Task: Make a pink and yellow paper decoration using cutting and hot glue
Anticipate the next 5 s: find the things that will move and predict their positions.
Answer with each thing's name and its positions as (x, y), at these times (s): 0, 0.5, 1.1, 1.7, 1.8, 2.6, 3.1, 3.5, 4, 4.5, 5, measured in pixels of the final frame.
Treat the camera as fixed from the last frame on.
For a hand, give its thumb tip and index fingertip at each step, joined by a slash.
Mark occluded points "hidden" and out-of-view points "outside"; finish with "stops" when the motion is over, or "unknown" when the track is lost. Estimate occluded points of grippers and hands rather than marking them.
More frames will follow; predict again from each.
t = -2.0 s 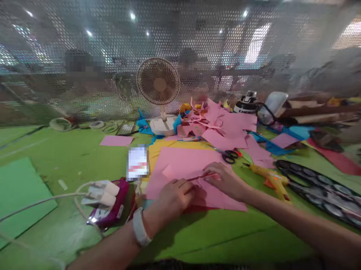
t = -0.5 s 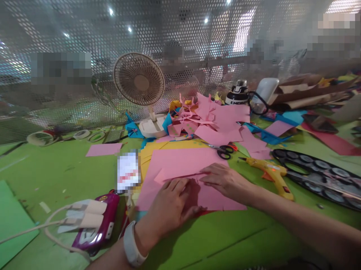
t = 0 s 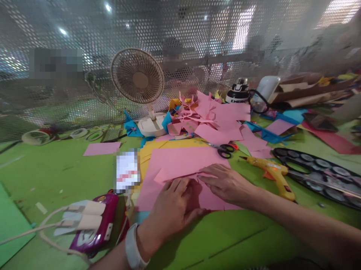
left hand: (205, 213)/(195, 188) (205, 212)/(197, 185) (207, 213)/(196, 186) (205, 211)/(196, 186) (205, 211)/(196, 186) (188, 191)/(188, 192) (199, 184)/(193, 197) (198, 185)/(192, 198) (198, 188)/(191, 197) (189, 189)/(180, 210) (182, 181)/(185, 182)
right hand: (210, 183)/(198, 179) (203, 197)/(199, 186) (205, 189)/(197, 179) (204, 196)/(197, 184) (203, 197)/(198, 185) (203, 198)/(199, 186) (205, 193)/(198, 186) (200, 185)/(206, 187) (200, 186)/(206, 186) (198, 186)/(207, 187) (208, 185)/(207, 182)

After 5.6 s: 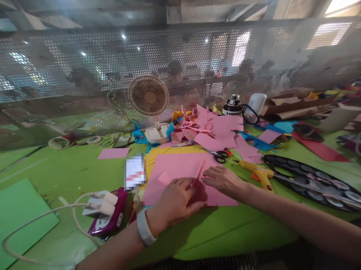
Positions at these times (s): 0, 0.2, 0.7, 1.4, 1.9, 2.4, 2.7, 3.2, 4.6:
left hand: (206, 207)/(201, 189) (208, 206)/(202, 190) (207, 205)/(208, 186) (212, 213)/(208, 190) (211, 210)/(210, 185) (211, 216)/(208, 190) (211, 216)/(208, 189) (213, 218)/(208, 189) (210, 214)/(209, 184)
right hand: (207, 182)/(203, 182) (209, 180)/(206, 182) (208, 180)/(205, 181) (210, 178)/(206, 182) (207, 179)/(207, 180) (207, 173)/(208, 177) (208, 174)/(208, 177) (208, 175)/(209, 176) (211, 176)/(208, 175)

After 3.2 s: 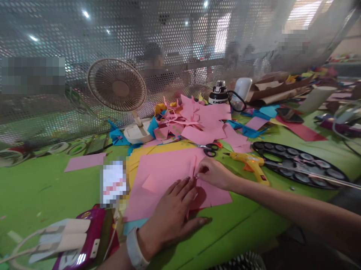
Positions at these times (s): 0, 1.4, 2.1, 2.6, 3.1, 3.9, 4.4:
left hand: (207, 226)/(200, 191) (204, 222)/(200, 186) (206, 223)/(201, 185) (207, 225)/(203, 186) (210, 227)/(203, 187) (199, 179)/(192, 175) (192, 181)/(196, 178)
right hand: (199, 174)/(200, 176) (202, 175)/(198, 175) (205, 173)/(197, 168) stops

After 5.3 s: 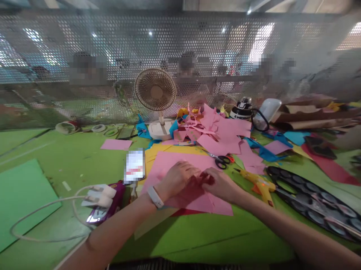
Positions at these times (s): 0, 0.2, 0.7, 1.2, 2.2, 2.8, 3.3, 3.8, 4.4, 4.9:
left hand: (195, 175)/(199, 174) (192, 181)/(194, 178) (189, 183)/(195, 180) (189, 182)/(195, 180) (189, 178)/(193, 177) (187, 180)/(190, 178) (187, 178)/(190, 175) unknown
right hand: (206, 183)/(202, 179) (207, 184)/(201, 180) (209, 182)/(202, 178) (203, 178)/(198, 177) (198, 179)/(196, 178) (197, 179)/(196, 179) (196, 178)/(195, 178) (197, 178)/(197, 175) stops

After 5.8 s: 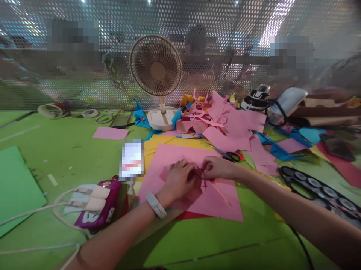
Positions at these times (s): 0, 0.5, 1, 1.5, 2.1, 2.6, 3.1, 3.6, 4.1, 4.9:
folded pink paper strip: (203, 175) (203, 176) (204, 175) (203, 175) (202, 176) (202, 175) (202, 176) (203, 175) (197, 171) (195, 179)
left hand: (196, 176)/(198, 175) (194, 176)/(197, 169) (195, 175)/(196, 164) (191, 176)/(196, 164) (191, 176)/(195, 165) (191, 177)/(195, 165) (190, 178)/(195, 164) (192, 176)/(194, 162) (196, 169)/(195, 172) (200, 182)/(198, 177)
right hand: (204, 179)/(204, 171) (205, 178)/(204, 172) (204, 178)/(203, 172) (201, 178)/(203, 175) (204, 178)/(204, 178) (204, 177)/(204, 177) (207, 177)/(203, 173) (206, 176)/(204, 172) (201, 170)/(201, 166) (199, 167)/(203, 170)

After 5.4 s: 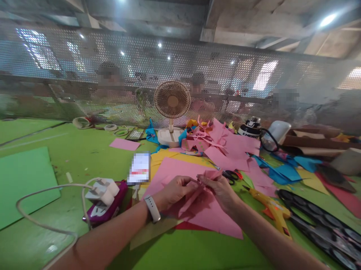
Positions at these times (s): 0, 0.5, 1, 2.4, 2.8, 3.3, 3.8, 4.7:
folded pink paper strip: (197, 191) (196, 192) (199, 198) (187, 177) (188, 178) (190, 179) (192, 179) (191, 177)
left hand: (201, 186)/(204, 189) (201, 187)/(205, 188) (204, 199)/(207, 203) (190, 167)/(192, 175) (191, 169)/(193, 183) (192, 171)/(196, 183) (194, 174)/(197, 184) (194, 176)/(197, 185)
right hand: (199, 178)/(200, 180) (200, 177)/(200, 182) (205, 171)/(204, 189) (197, 182)/(193, 189) (196, 182)/(200, 189) (197, 181)/(200, 188) stops

